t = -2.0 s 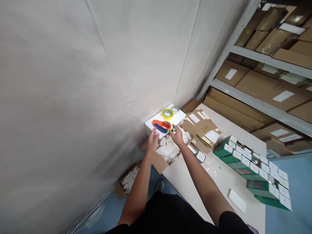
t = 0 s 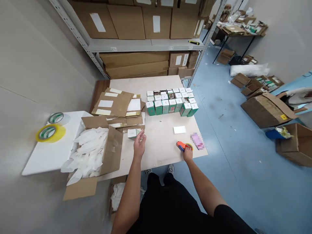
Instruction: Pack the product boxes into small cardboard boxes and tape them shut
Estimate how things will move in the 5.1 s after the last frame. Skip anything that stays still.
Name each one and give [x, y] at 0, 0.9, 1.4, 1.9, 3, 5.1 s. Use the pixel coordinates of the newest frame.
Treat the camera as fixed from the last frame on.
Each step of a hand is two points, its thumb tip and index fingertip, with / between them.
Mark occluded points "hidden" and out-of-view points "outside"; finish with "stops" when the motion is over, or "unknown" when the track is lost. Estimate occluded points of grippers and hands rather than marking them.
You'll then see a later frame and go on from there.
small brown cardboard box: hidden hidden hidden [116, 119] [118, 96] [157, 143]
left hand: [146, 135]/[144, 131] [139, 129]/[139, 125] [99, 115]/[99, 112] [106, 111]/[105, 108] [97, 96]/[97, 94] [147, 149]/[141, 142]
right hand: [183, 151]/[183, 149] [159, 129]/[160, 123] [125, 117]/[124, 111] [124, 116]/[122, 111] unknown

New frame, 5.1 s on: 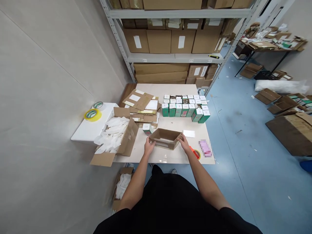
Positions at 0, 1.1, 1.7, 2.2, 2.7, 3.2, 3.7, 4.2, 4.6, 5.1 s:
orange and blue tape dispenser: [195, 153] [195, 153] [195, 153] [195, 153] [192, 151] [197, 145] [179, 134] [174, 139] [173, 138] [171, 139]
left hand: [155, 142]/[151, 135] [159, 145]/[158, 141] [160, 142]/[163, 136] [167, 146]/[162, 137] [166, 151]/[162, 137] [163, 149]/[162, 137] [162, 147]/[163, 137] [162, 144]/[161, 132] [162, 142]/[167, 132] [165, 134]/[164, 132]
right hand: [178, 138]/[180, 133] [178, 138]/[176, 139] [175, 144]/[179, 136] [182, 142]/[185, 136] [187, 155]/[190, 154] [195, 148]/[196, 145] [177, 139]/[178, 138] [173, 144]/[173, 143] stops

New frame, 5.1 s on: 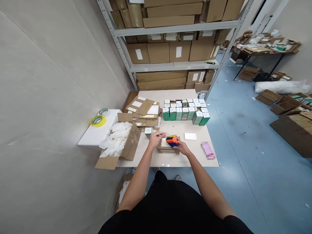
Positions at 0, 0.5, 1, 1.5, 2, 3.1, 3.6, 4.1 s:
left hand: [166, 135]/[165, 134] [157, 138]/[156, 138] [157, 138]/[155, 139] [155, 142]/[153, 142] [159, 143]/[157, 142] [164, 148]/[163, 138] [164, 151]/[165, 138] [160, 151]/[163, 136]
right hand: [173, 147]/[172, 144] [174, 143]/[171, 138] [172, 141]/[173, 140] [168, 140]/[170, 139] [168, 140]/[170, 139] [175, 141]/[179, 141] [178, 141]/[181, 140] [174, 140]/[178, 140]

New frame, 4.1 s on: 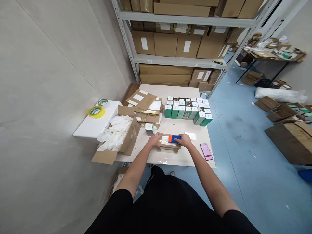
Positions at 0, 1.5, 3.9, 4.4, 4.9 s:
orange and blue tape dispenser: [175, 139] [193, 140] [196, 153] stops
small brown cardboard box: [169, 143] [171, 142] [171, 134] [170, 141] [172, 137]
left hand: [159, 148]/[163, 134] [160, 148]/[165, 133] [161, 133]/[158, 131] [164, 145]/[160, 138] [162, 148]/[161, 138]
right hand: [175, 139]/[179, 139] [193, 141]/[197, 140] unknown

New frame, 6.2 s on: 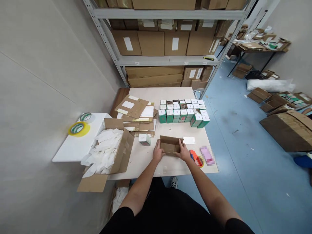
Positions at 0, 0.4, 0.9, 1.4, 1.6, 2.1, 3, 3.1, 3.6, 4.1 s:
small brown cardboard box: [171, 146] [168, 152] [168, 152] [165, 159] [155, 164] [136, 175] [141, 174] [144, 172] [165, 161] [173, 154]
white padding strip: hidden hidden hidden hidden hidden hidden [129, 143] [135, 143] [168, 152] [171, 152]
left hand: [165, 154]/[164, 153] [163, 161]/[163, 160] [164, 161]/[162, 160] [157, 170]/[157, 169] [150, 178]/[150, 176] [135, 189]/[135, 187] [139, 186]/[139, 186] [141, 185]/[141, 184] [159, 172]/[159, 170] [166, 164]/[166, 163]
right hand: [175, 152]/[179, 140] [175, 148]/[176, 139] [175, 148]/[175, 141] [166, 145]/[165, 137] [153, 148]/[152, 140] [113, 162]/[108, 157] [106, 157]/[106, 156] [113, 155]/[114, 154] [162, 154]/[162, 152] [179, 150]/[177, 146]

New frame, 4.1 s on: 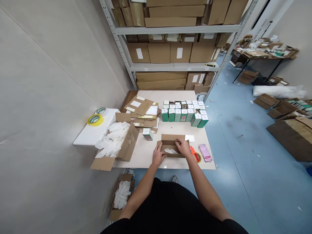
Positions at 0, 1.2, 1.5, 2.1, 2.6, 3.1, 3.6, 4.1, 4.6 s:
small brown cardboard box: [172, 147] [168, 144] [168, 144] [168, 144] [168, 144] [167, 143] [167, 142] [156, 151] [139, 158]
green and white product box: [148, 134] [145, 137] [143, 135] [151, 128] [170, 139] [168, 144] [168, 144] [158, 154] [139, 161]
left hand: [165, 156]/[165, 155] [142, 134]/[140, 130] [140, 135]/[138, 131] [141, 127]/[141, 123] [160, 138]/[160, 134] [163, 152]/[162, 144] [165, 150]/[163, 151] [154, 162]/[154, 162] [136, 170]/[138, 170]

